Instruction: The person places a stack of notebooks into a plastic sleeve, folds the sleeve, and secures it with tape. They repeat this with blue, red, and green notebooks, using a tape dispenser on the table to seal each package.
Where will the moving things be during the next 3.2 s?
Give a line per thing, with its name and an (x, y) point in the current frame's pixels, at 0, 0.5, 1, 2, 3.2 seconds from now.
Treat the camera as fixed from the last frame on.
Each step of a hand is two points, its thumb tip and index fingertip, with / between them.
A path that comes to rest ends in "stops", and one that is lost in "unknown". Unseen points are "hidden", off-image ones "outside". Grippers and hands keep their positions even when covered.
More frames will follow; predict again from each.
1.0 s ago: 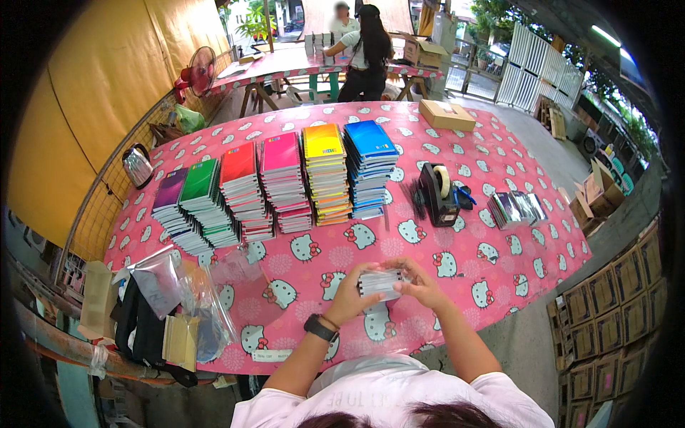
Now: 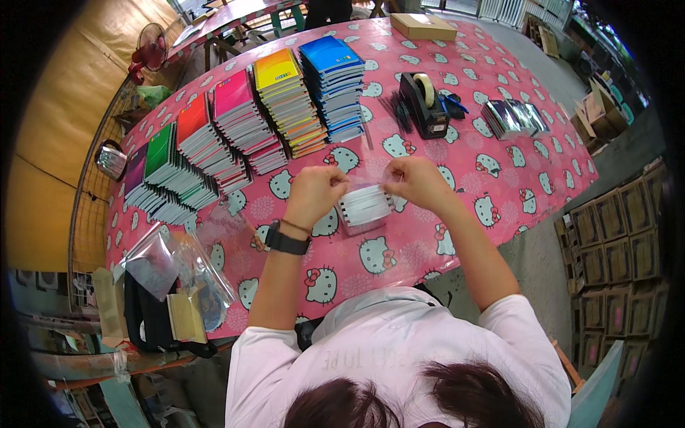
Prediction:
left hand: (348, 187)/(341, 171) (353, 212)/(354, 205) (343, 245)/(362, 213) (350, 235)/(377, 210) (351, 229)/(351, 197)
right hand: (387, 186)/(388, 178) (420, 216)/(390, 208) (410, 225)/(373, 222) (447, 106)/(450, 107) (396, 226)/(393, 209)

